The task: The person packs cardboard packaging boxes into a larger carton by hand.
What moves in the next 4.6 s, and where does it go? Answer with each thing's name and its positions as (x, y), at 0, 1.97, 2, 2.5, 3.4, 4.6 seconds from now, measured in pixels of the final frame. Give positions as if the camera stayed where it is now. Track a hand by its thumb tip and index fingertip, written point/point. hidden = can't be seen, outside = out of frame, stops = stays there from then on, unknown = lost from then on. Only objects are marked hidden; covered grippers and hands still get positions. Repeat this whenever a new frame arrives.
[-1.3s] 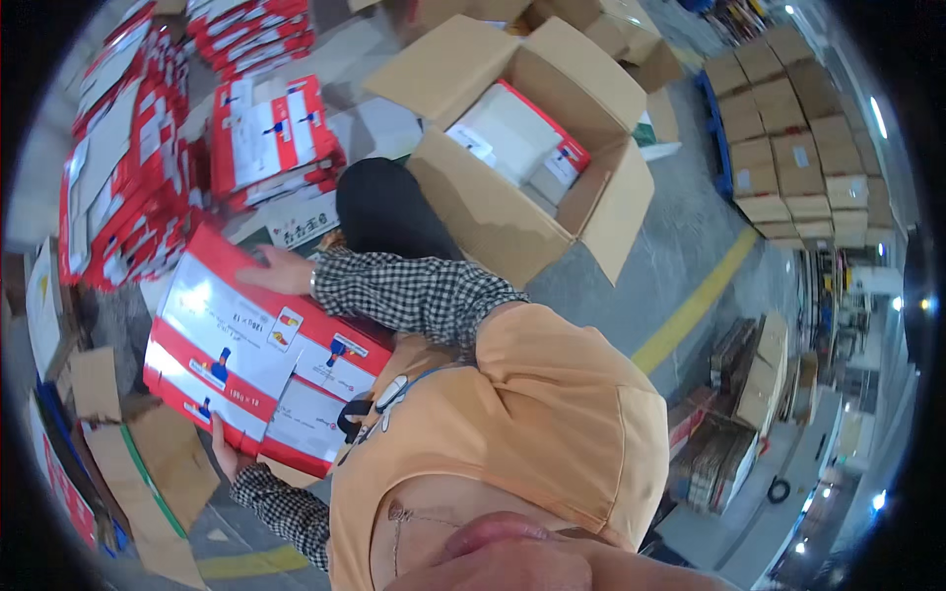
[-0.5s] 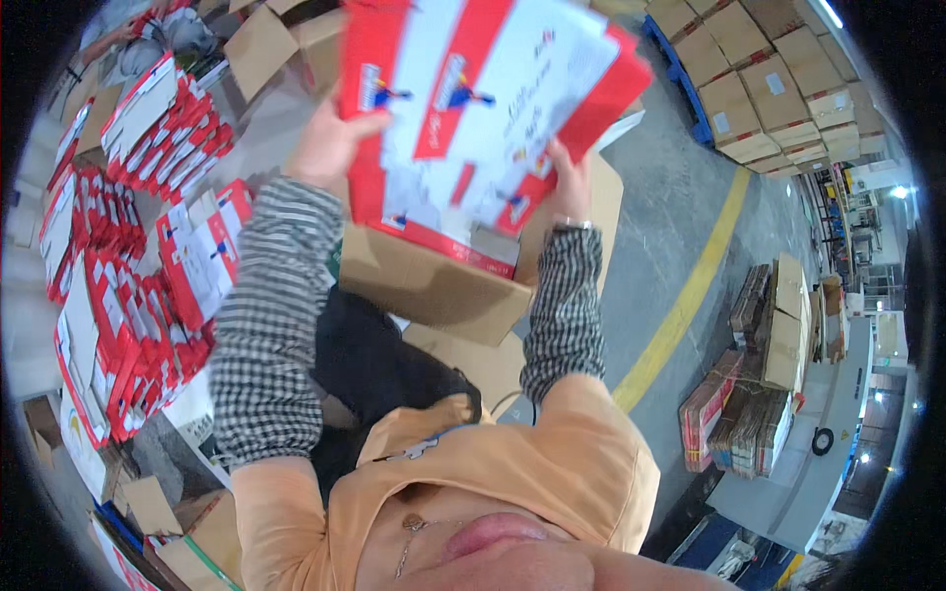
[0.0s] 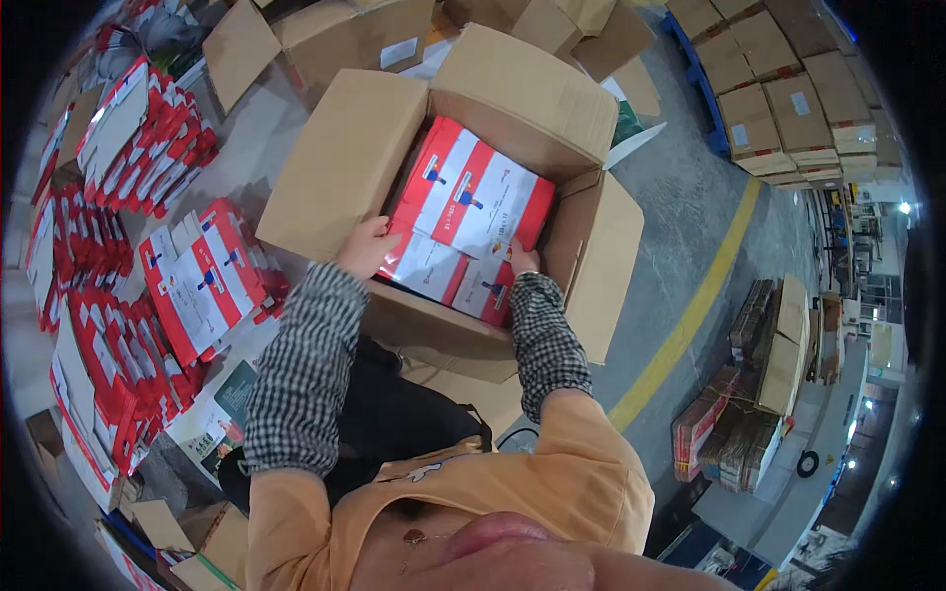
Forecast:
bundle of flat red-and-white boxes: (464, 222) (431, 227) stops
bundle of flat red-and-white boxes: (204, 276) (187, 420) (187, 423) (228, 460) hidden (212, 521)
bundle of flat red-and-white boxes: hidden (208, 282) (205, 283) (101, 189) (266, 461) (222, 495)
left hand: (397, 236)/(385, 223) (197, 474)/(176, 456) (198, 478)/(176, 460) (211, 504)/(198, 486) (246, 491)/(243, 457) (218, 545)/(169, 520)
right hand: (505, 238)/(525, 247) (205, 263)/(217, 258) (203, 268)/(215, 260) (135, 70)/(129, 79) (111, 369)/(108, 402) (152, 443)/(174, 432)

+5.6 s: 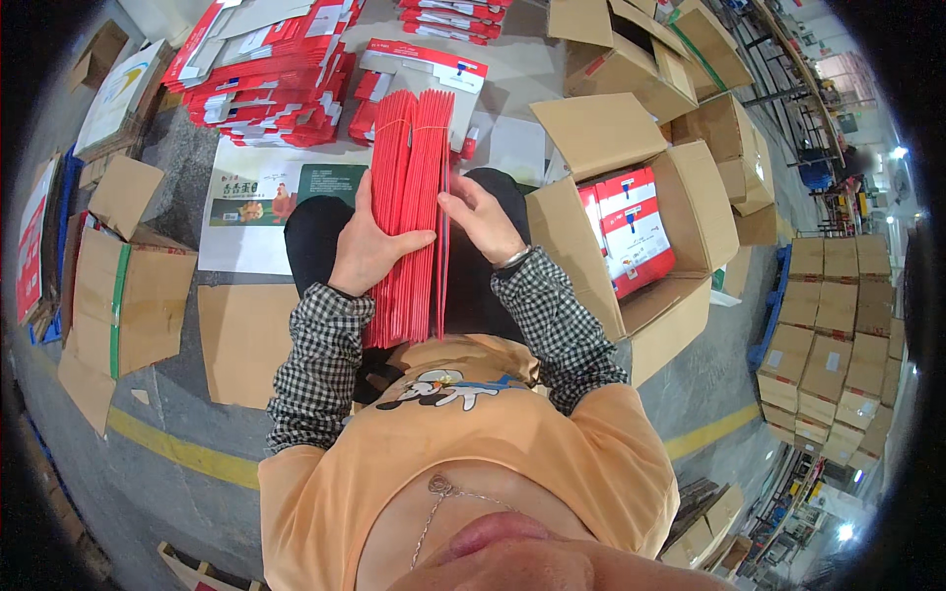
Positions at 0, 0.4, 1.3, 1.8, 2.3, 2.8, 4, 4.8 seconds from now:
right hand: (439, 195)/(438, 175) (439, 198)/(433, 184) (427, 210)/(452, 209) (437, 208)/(455, 204) (431, 210)/(446, 197) (433, 211)/(443, 191) (426, 218)/(446, 209) (431, 216)/(445, 209)

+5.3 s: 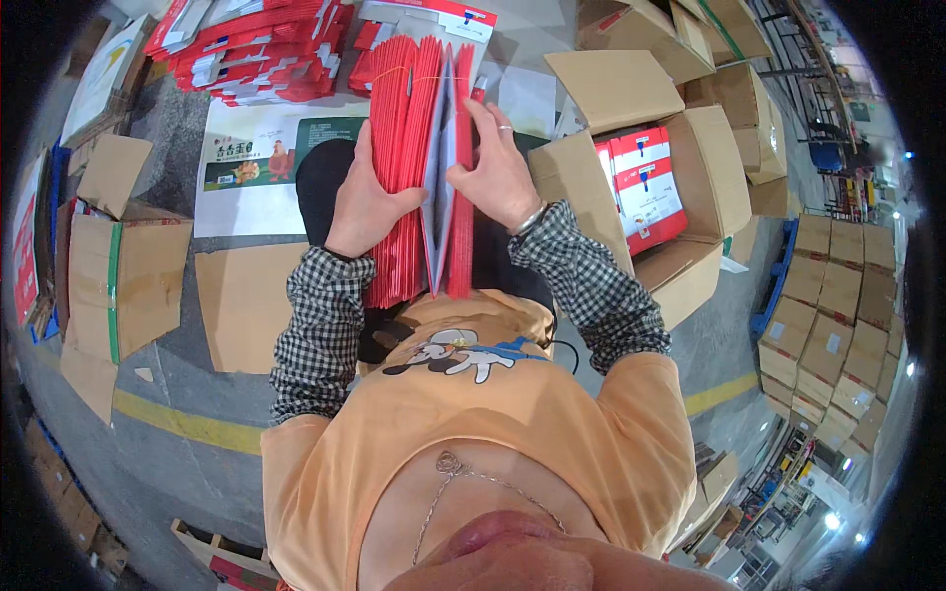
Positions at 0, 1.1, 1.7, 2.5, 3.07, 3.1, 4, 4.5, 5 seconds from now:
right hand: (457, 157)/(464, 138) (437, 165)/(453, 155) (435, 166)/(457, 153) (442, 169)/(450, 138) (439, 173)/(452, 150) (441, 174)/(453, 150) (454, 172)/(452, 153) (443, 183)/(448, 167) (437, 187)/(450, 169)

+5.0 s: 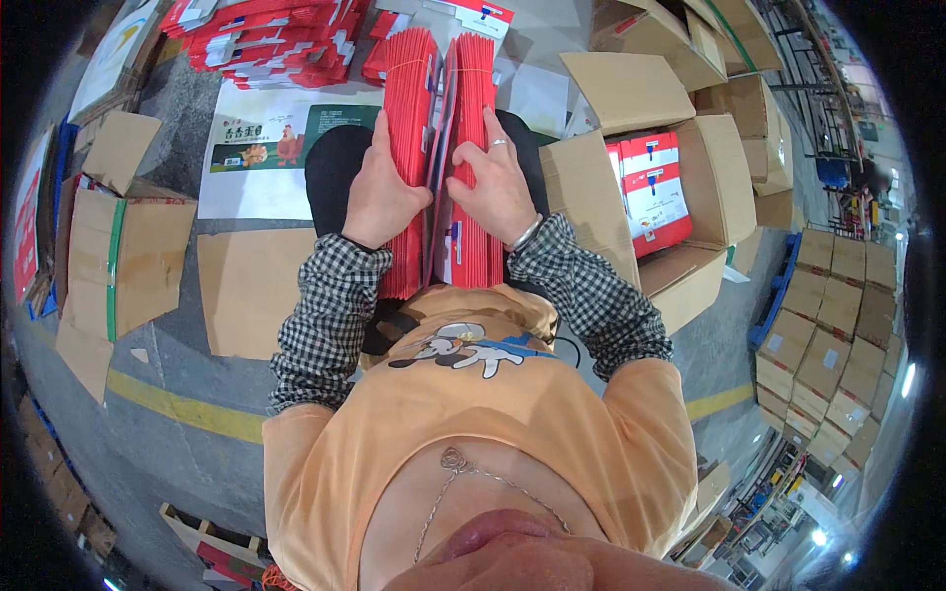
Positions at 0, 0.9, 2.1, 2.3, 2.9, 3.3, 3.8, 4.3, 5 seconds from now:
bundle of flat red-and-white boxes: (408, 158) (438, 150) (428, 152) (432, 155) (432, 156) (426, 157) (437, 157) stops
bundle of flat red-and-white boxes: (470, 163) (512, 153) stops
left hand: (425, 186)/(374, 111) (465, 184)/(418, 99) (465, 185)/(430, 132) (469, 189)/(438, 132) (462, 191)/(441, 140) (449, 193)/(428, 143) (464, 194)/(439, 141) stops
right hand: (449, 179)/(463, 161) (503, 156)/(510, 98) (478, 157)/(486, 130) (469, 161)/(490, 147) (466, 162)/(488, 139) (485, 151)/(499, 123) (466, 160)/(488, 128) stops

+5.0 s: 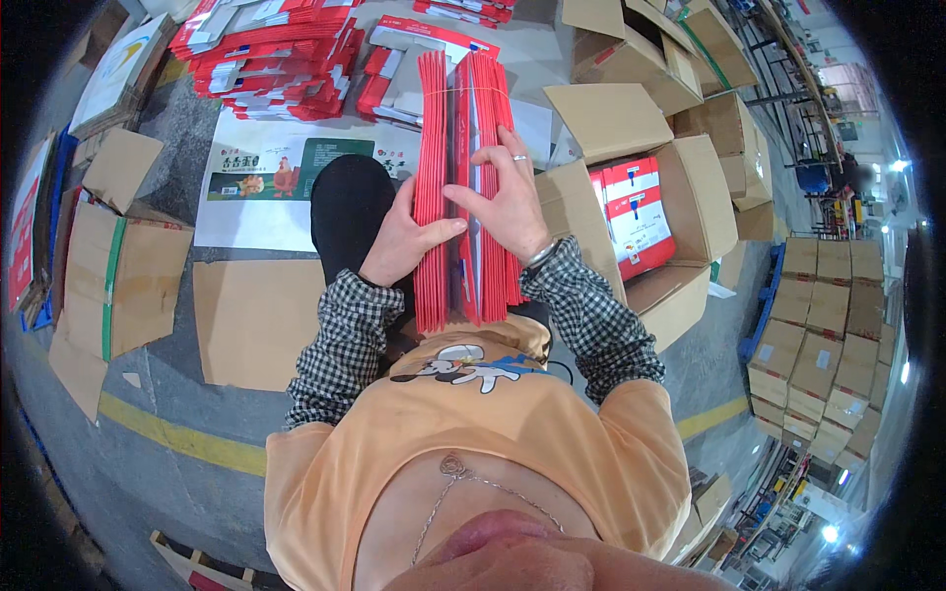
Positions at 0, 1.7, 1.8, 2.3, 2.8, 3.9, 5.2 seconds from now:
bundle of flat red-and-white boxes: (435, 189) (441, 189) (441, 188) (444, 187) (445, 185) (357, 211) (382, 82)
bundle of flat red-and-white boxes: (495, 185) (495, 186) (495, 185) (490, 183) (492, 182) (445, 173) (413, 79)
left hand: (460, 220)/(437, 172) (459, 220)/(438, 173) (458, 220)/(438, 173) (459, 221)/(436, 173) (456, 223)/(437, 176) (323, 246)/(321, 204) (240, 115)/(231, 96)
right hand: (454, 189)/(477, 159) (465, 189)/(476, 155) (467, 188)/(475, 155) (451, 189)/(465, 159) (466, 186)/(470, 153) (470, 210)/(426, 190) (537, 97)/(524, 77)

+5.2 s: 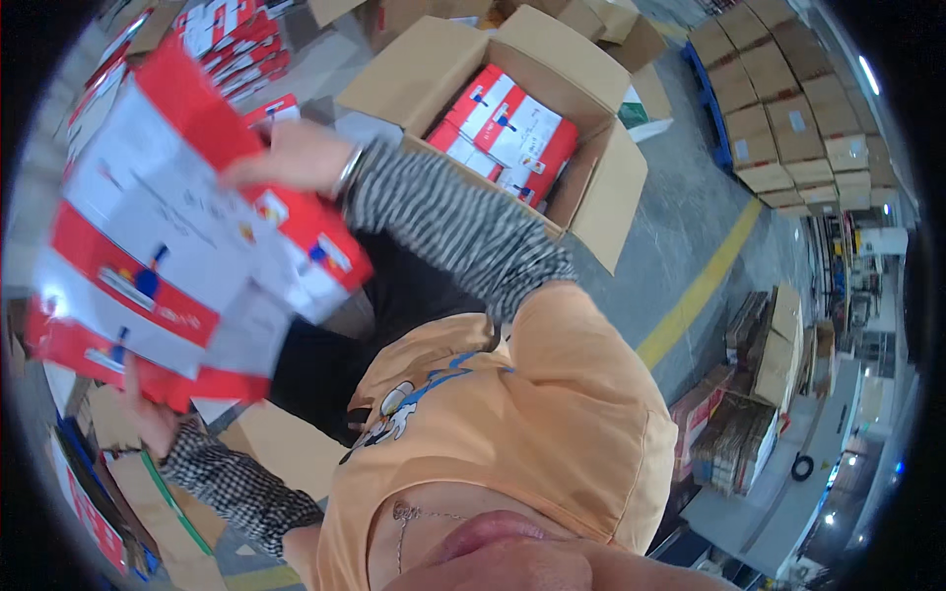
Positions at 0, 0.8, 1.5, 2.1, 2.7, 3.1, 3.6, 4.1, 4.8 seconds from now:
bundle of flat red-and-white boxes: (166, 273) (521, 121) (497, 155) (531, 150) stops
bundle of flat red-and-white boxes: (192, 236) (502, 159) hidden hidden hidden hidden hidden hidden hidden
bundle of flat red-and-white boxes: (270, 115) (270, 115) (270, 115) (270, 115) (305, 166) (327, 165) (235, 289) (185, 297) (261, 279)
bundle of flat red-and-white boxes: hidden hidden hidden hidden hidden (230, 141) (263, 169) (245, 109) (261, 229)
left hand: (134, 347)/(124, 333) (476, 166)/(496, 147) (472, 188)/(474, 174) (267, 237)/(259, 243) (256, 174)/(262, 180) (235, 197)/(234, 191) (198, 285)/(191, 271) (159, 311)/(145, 304) (157, 277)/(174, 251)
right hand: (245, 183)/(249, 157) (628, 86)/(593, 94) (511, 150)/(536, 135) (300, 161)/(306, 160) (288, 164)/(279, 150) (310, 72)/(304, 77) (302, 168)/(316, 172) (273, 93)/(274, 85) (216, 270)/(205, 255)

